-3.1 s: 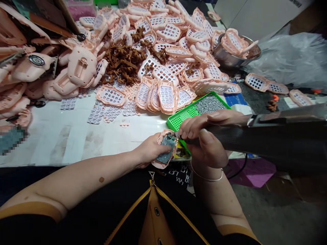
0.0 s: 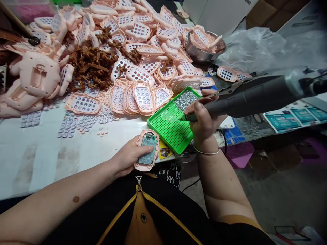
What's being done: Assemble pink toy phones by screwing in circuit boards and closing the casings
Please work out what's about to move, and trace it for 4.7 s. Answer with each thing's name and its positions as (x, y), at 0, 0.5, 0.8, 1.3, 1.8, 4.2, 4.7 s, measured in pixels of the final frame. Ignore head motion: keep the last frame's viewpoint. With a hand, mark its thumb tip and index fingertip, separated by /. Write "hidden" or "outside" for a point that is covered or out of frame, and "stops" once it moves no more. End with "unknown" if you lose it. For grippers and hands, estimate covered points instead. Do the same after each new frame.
pink phone back casing with circuit board: (147, 150) (147, 149) (144, 146) (143, 146) (143, 146) (64, 148) (68, 146)
grey electric screwdriver: (245, 99) (227, 136) (198, 175) (199, 180) (197, 179) (239, 158) (239, 158)
left hand: (156, 148)/(154, 141) (155, 149)/(153, 137) (152, 146)/(150, 137) (151, 146)/(149, 136) (150, 145)/(149, 138) (66, 147)/(75, 136) (68, 146)/(80, 134)
right hand: (196, 104)/(202, 94) (220, 128)/(208, 133) (185, 184)/(190, 157) (176, 179)/(178, 160) (174, 181)/(180, 160) unknown

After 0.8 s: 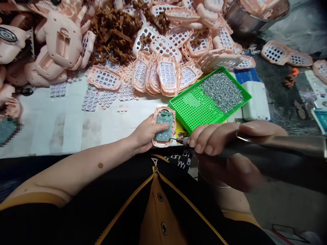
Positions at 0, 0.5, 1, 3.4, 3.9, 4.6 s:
pink phone back casing with circuit board: (163, 127) (163, 126) (162, 126) (88, 119) (91, 118) (83, 126)
grey electric screwdriver: (261, 153) (262, 159) (260, 157) outside stops
left hand: (173, 127)/(170, 118) (173, 127)/(169, 117) (172, 125)/(170, 118) (89, 118)/(97, 109) (91, 117)/(101, 108) (85, 125)/(94, 115)
right hand: (232, 163)/(250, 132) (216, 157)/(227, 136) (216, 159)/(233, 135) outside/(46, 223) (117, 114)/(124, 114) (116, 120)/(119, 118)

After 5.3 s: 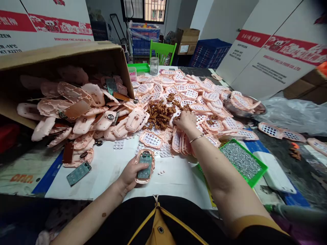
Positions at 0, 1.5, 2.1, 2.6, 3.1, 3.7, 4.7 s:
pink phone back casing with circuit board: (145, 166) (164, 184) (162, 184) (161, 183) (162, 188) stops
brown plastic antler: hidden (174, 159) (170, 161) (168, 162) (172, 164) stops
left hand: (151, 164)/(150, 158) (173, 186)/(172, 175) (170, 184)/(169, 172) (169, 185)/(168, 176) (170, 189)/(171, 181) stops
right hand: (174, 121)/(179, 116) (178, 167)/(176, 163) (174, 170)/(174, 167) (172, 172)/(173, 172) (169, 169)/(168, 166) (167, 171)/(167, 169) (169, 171)/(172, 173)

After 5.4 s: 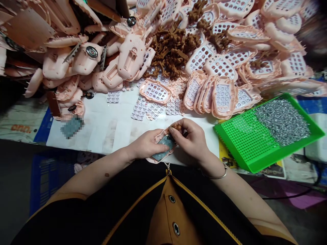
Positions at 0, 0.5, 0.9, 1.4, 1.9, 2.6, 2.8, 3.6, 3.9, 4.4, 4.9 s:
pink phone back casing with circuit board: (162, 146) (163, 148) (161, 147) (160, 148) (156, 143) (148, 122) (142, 119) (151, 133) (152, 134) (152, 133) (159, 132)
pink phone front casing with keypad: (223, 97) (223, 97) (223, 97) (223, 97) (223, 97) (225, 92) (232, 88) (182, 135) (184, 146) (183, 139) (172, 134)
brown plastic antler: (177, 126) (176, 126) (175, 126) (169, 124) (162, 117) (144, 93) (138, 89) (152, 99) (155, 100) (154, 98) (169, 102)
brown plastic antler: hidden hidden hidden (178, 136) (176, 125) (162, 97) (154, 93) (171, 107) (176, 110) (168, 104) (170, 109)
left hand: (172, 150)/(171, 142) (171, 154)/(174, 146) (171, 153)/(173, 146) (169, 151)/(171, 141) (163, 145)/(169, 135) (146, 123)/(161, 114) (142, 122)/(154, 105) (149, 135)/(162, 122) (149, 137)/(163, 123) (149, 113)/(163, 117) (179, 134)/(171, 118)
right hand: (171, 130)/(173, 133) (172, 130)/(176, 134) (170, 132)/(173, 131) (180, 134)/(175, 131) (197, 132)/(184, 125) (214, 97)/(234, 87) (220, 96)/(250, 79) (203, 133)/(181, 125) (202, 140)/(173, 142) (196, 150)/(176, 129) (172, 146)/(167, 126)

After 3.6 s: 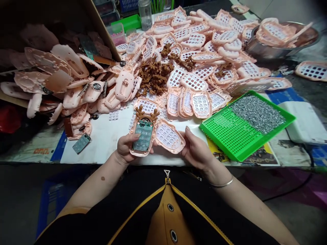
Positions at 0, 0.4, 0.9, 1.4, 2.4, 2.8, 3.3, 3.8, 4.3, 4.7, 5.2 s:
pink phone back casing with circuit board: (143, 136) (142, 136) (142, 135) (148, 134) (156, 135) (157, 147) (157, 143) (167, 141) (168, 145) (169, 138) (171, 133)
pink phone front casing with keypad: (169, 136) (170, 143) (168, 138) (160, 136) (163, 136) (165, 146) (161, 141) (167, 137) (168, 140) (169, 135) (170, 130)
brown plastic antler: (139, 111) (141, 111) (140, 110) (151, 111) (160, 114) (151, 123) (143, 130) (160, 135) (165, 142) (181, 131) (155, 128)
brown plastic antler: (154, 114) (157, 116) (150, 112) (153, 116) (162, 121) (160, 126) (158, 128) (178, 131) (182, 138) (186, 130) (189, 118)
left hand: (140, 137)/(150, 127) (138, 138)/(151, 128) (136, 120)/(150, 123) (160, 132)/(157, 123) (167, 142)/(160, 120) (161, 144)/(165, 126) (165, 142)/(165, 132) (168, 144)/(168, 131) (169, 151)/(172, 137) (167, 145)/(169, 131) (164, 145)/(162, 132)
right hand: (183, 130)/(169, 129) (181, 135)/(162, 142) (176, 143)/(163, 132) (160, 144)/(156, 130) (154, 150)/(157, 130) (164, 161)/(154, 143) (161, 149)/(158, 145) (171, 145)/(164, 136) (171, 147)/(168, 139) (175, 140)/(175, 132) (182, 130)/(181, 122)

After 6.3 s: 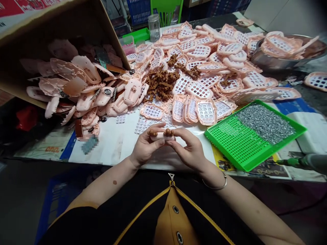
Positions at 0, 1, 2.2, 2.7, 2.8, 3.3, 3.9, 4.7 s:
pink phone back casing with circuit board: (162, 138) (171, 147) (174, 146) (171, 149) (170, 148) (172, 158) (172, 154) (158, 160)
pink phone front casing with keypad: (162, 135) (170, 144) (175, 149) hidden hidden hidden hidden (160, 161)
brown plastic antler: (153, 133) (163, 144) hidden (174, 131) (174, 131) (185, 165) (185, 161) (159, 138)
brown plastic antler: (169, 132) (181, 143) (187, 141) (187, 141) (187, 142) (184, 144) (180, 146) (171, 142)
left hand: (164, 141)/(166, 133) (172, 152)/(173, 141) (179, 154)/(178, 140) (184, 164)/(171, 128) (180, 160)/(171, 128) (181, 171)/(178, 144) (184, 170)/(176, 143) (153, 144)/(170, 147)
right hand: (170, 142)/(167, 134) (182, 150)/(184, 137) (187, 148)/(188, 141) (178, 144)/(180, 142) (178, 144)/(179, 142) (177, 141)/(177, 142) (180, 137)/(178, 137) (169, 137)/(169, 143)

